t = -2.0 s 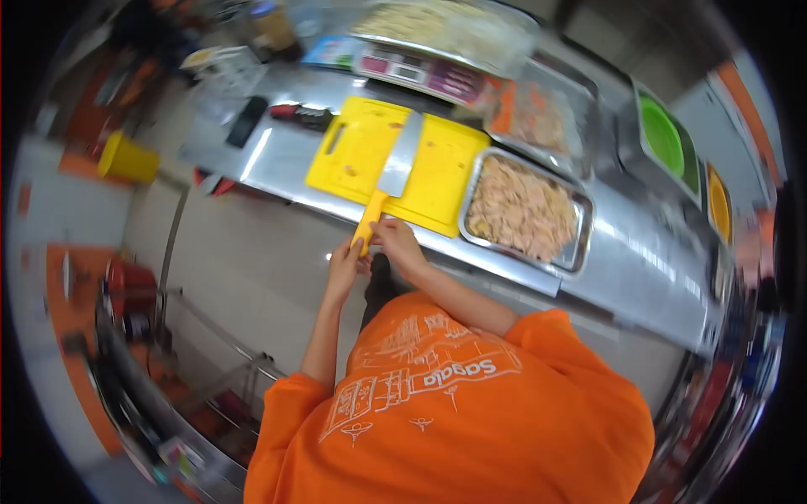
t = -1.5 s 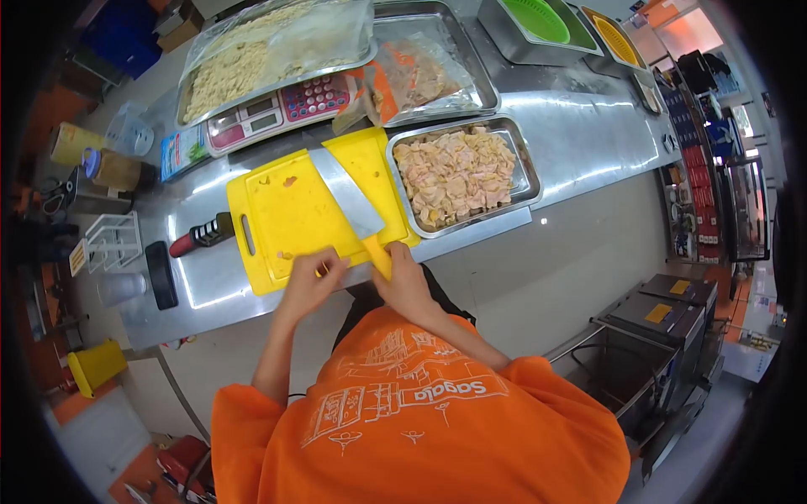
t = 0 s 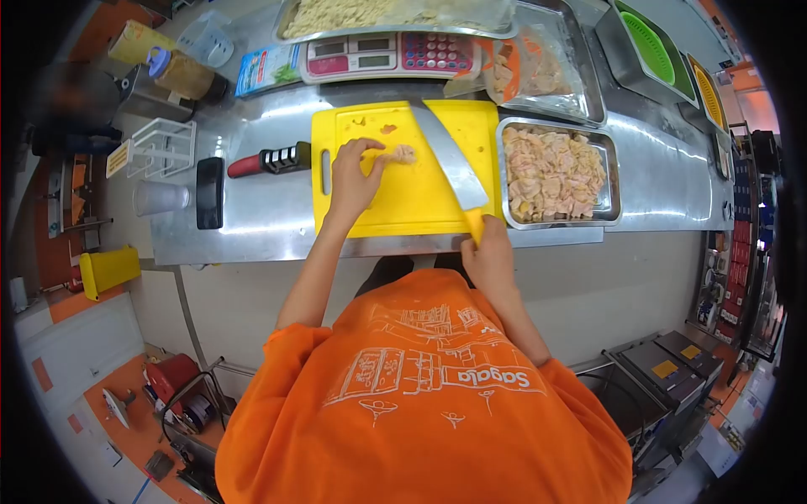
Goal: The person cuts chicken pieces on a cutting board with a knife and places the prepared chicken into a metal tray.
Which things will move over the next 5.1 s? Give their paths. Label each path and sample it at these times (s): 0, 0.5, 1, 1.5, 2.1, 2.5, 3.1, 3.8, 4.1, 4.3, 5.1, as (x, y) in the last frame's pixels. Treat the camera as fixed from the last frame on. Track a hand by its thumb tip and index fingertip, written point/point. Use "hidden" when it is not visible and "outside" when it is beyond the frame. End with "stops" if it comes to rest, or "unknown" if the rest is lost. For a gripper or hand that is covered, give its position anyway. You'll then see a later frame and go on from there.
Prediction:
large knife with yellow handle: (456, 174) (416, 199) (396, 175) (441, 174) (456, 187) (462, 185) (468, 194) (467, 196) (465, 195) (466, 194) (447, 195)
small raw chicken piece: (398, 155) (391, 164) (394, 155) (397, 160) (595, 166) hidden hidden hidden hidden hidden hidden
pale pink raw chicken piece: hidden hidden hidden hidden hidden hidden hidden hidden (505, 61) (478, 62) (375, 160)
left hand: (381, 157)/(377, 148) (375, 177)/(371, 169) (379, 174)/(375, 173) (381, 175)/(375, 171) (596, 176)/(598, 165) (531, 97)/(530, 88) (507, 73)/(508, 69) (499, 69)/(492, 65) (513, 69)/(502, 62) (477, 65)/(461, 57) (368, 159)/(359, 149)
right hand: (469, 237)/(483, 221) (433, 267)/(447, 265) (420, 233)/(438, 235) (453, 242)/(467, 242) (472, 241)/(484, 240) (488, 248)/(494, 244) (493, 244)/(497, 243) (486, 245)/(495, 242) (484, 244)/(491, 241) (491, 253)/(500, 251) (474, 254)/(481, 253)

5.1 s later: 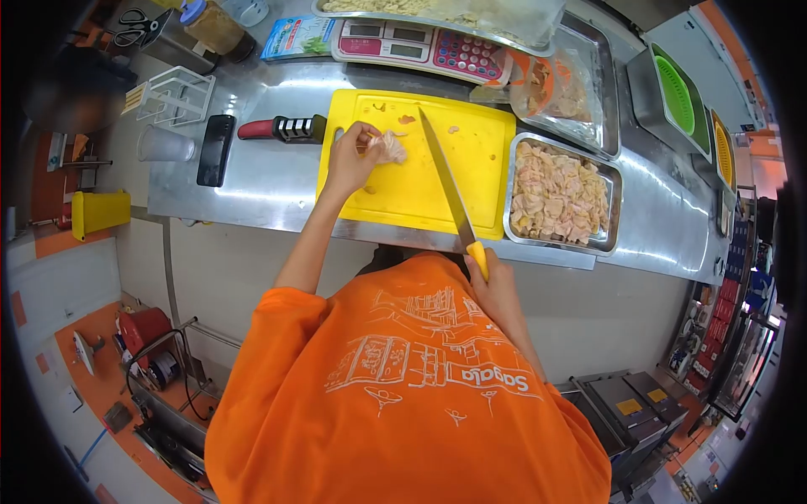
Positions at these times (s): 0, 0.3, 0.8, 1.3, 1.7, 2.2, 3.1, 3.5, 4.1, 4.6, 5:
pale pink raw chicken piece: (388, 147) (411, 128) (424, 162) (374, 119) (418, 167) (409, 160) (433, 157) (413, 156) (415, 151) (415, 156) (399, 162)
left hand: (382, 145)/(375, 134) (422, 152)/(424, 138) (419, 164)/(410, 157) (377, 130)/(378, 120) (407, 165)/(405, 147) (406, 149)/(402, 143) (426, 167)/(421, 152) (401, 163)/(396, 152) (407, 164)/(404, 160) (399, 166)/(397, 159) (390, 161)/(386, 157)
right hand: (468, 258)/(475, 258) (478, 256)/(483, 254) (479, 259)/(490, 260) (478, 254)/(486, 253) (475, 257)/(483, 257) (472, 260)/(480, 261) (477, 260)/(485, 263) (475, 261)/(486, 263) (462, 253)/(480, 255) (468, 262)/(485, 264) (471, 268)/(488, 271)

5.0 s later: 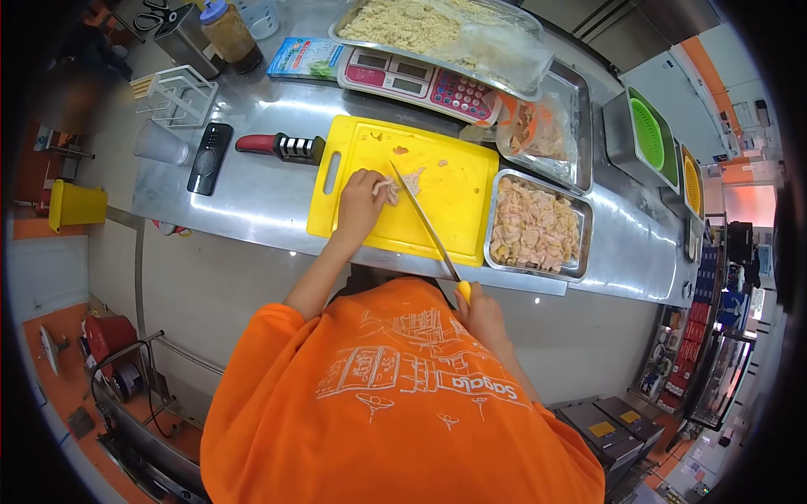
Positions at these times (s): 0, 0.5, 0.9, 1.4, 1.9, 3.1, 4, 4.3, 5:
large knife with yellow handle: (431, 234) (457, 216) (452, 227) (432, 223) (442, 223) (405, 214) (415, 222) (438, 207) (436, 219)
pale pink raw chicken piece: (392, 189) (410, 184) (416, 188) (410, 192) (410, 206) (410, 204) (368, 190) (387, 196) (391, 177)
left hand: (385, 187)/(381, 183) (389, 185)/(384, 176) (398, 190)/(396, 180) (404, 192)/(401, 175) (391, 220)/(394, 210) (395, 213)/(393, 207) (354, 178)/(366, 182) (384, 187)/(385, 186) (380, 172)/(380, 170)
right hand: (454, 291)/(469, 294) (463, 279)/(471, 285) (457, 286)/(467, 290) (441, 286)/(452, 291) (447, 284)/(458, 289) (410, 280)/(426, 287) (422, 282)/(434, 286) (439, 265)/(449, 272) (443, 281)/(453, 285)

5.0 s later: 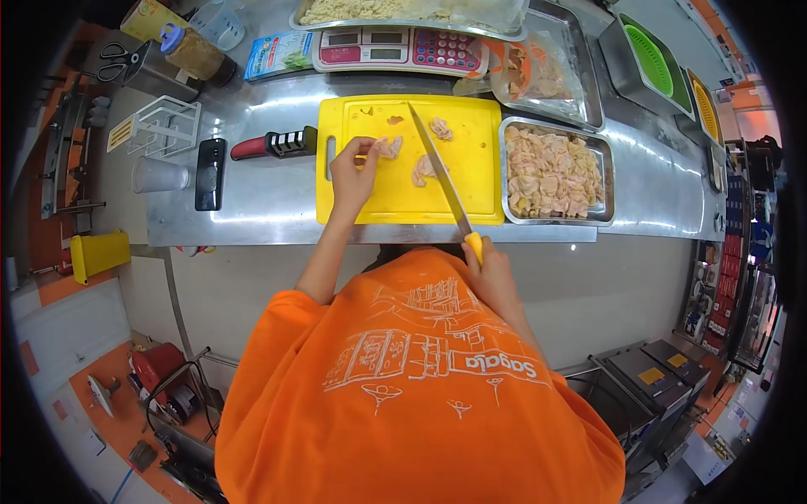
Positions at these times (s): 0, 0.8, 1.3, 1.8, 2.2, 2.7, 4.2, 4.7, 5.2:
large knife with yellow handle: (445, 183) (414, 192) (424, 194) (424, 193) (429, 189) (395, 195) (520, 175) (567, 178) (641, 214)
pale pink raw chicken piece: (388, 149) (381, 165) (381, 156) (378, 162) (380, 159) (376, 165) (443, 168) (449, 139) (609, 182)
left hand: (376, 147)/(376, 145) (360, 174)/(350, 173) (362, 157)/(358, 162) (338, 159)/(333, 159) (348, 157)/(344, 157) (336, 184)/(336, 182) (438, 174)/(444, 161) (444, 140)/(452, 132) (606, 195)/(618, 185)
right hand: (463, 247)/(475, 248) (441, 252)/(454, 251) (441, 255)/(454, 258) (440, 254)/(455, 260) (450, 253)/(465, 256) (424, 263)/(443, 265) (513, 244)/(515, 248) (558, 240)/(555, 247) (625, 249)/(614, 254)

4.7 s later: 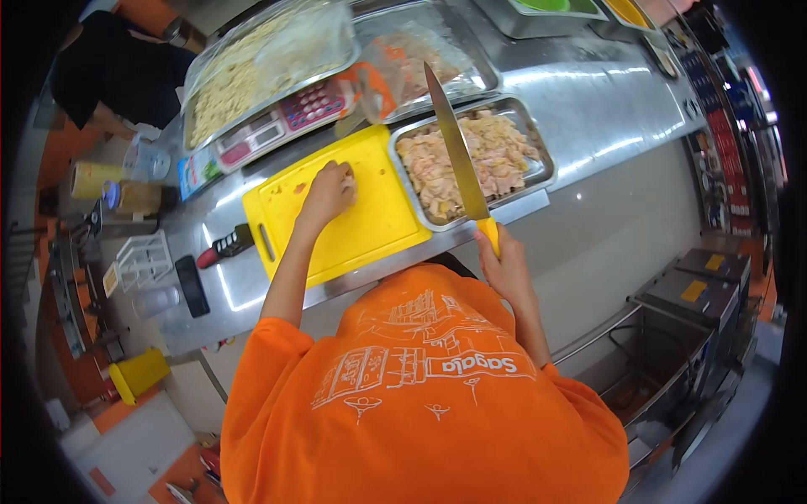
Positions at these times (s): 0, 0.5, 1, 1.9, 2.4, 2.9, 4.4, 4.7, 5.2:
large knife with yellow handle: (463, 166) (569, 158) (562, 142) (542, 133) (535, 127) (513, 142) (348, 235) (363, 231) (361, 254)
pale pink raw chicken piece: (347, 184) (511, 146) hidden hidden hidden hidden hidden hidden hidden
clear and orange plastic bag of chicken: (397, 72) (397, 72) (397, 72) (406, 47) (431, 59) (433, 62) (406, 72) stops
left hand: (344, 186)/(348, 175) (514, 160)/(523, 143) (390, 98)/(389, 91) (407, 49)/(408, 41) (411, 70)/(411, 63) (376, 55)/(380, 60) (300, 250)/(289, 244) (311, 231)/(303, 222) (313, 230)/(306, 228)
right hand: (477, 233)/(483, 240) (563, 206)/(555, 217) (562, 190)/(555, 200) (548, 183)/(543, 184) (541, 185)/(538, 190) (518, 206)/(518, 198) (386, 281)/(402, 275) (398, 282)/(413, 276) (400, 307)/(419, 301)

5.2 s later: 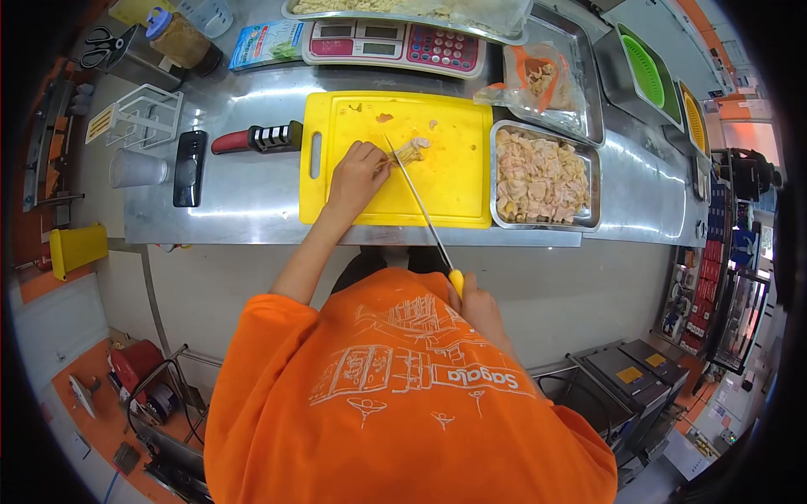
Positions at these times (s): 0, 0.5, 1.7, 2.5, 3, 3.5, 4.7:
large knife with yellow handle: (425, 214) (422, 204) (431, 191) (415, 206) (414, 207) (421, 197) (428, 188)
stringy raw chicken piece: (403, 154) (400, 152) (392, 167) (401, 163) (395, 166) (374, 172) (366, 166)
left hand: (387, 167)/(383, 161) (384, 167)/(378, 161) (384, 175)/(381, 159) (383, 181)/(384, 175) (375, 175)/(375, 170) (367, 178)/(362, 175) (339, 177)/(327, 169)
right hand: (444, 283)/(463, 284) (446, 270)/(462, 271) (453, 255)/(463, 254) (437, 279)/(455, 282) (439, 272)/(455, 274) (441, 258)/(456, 260) (442, 254)/(455, 257)

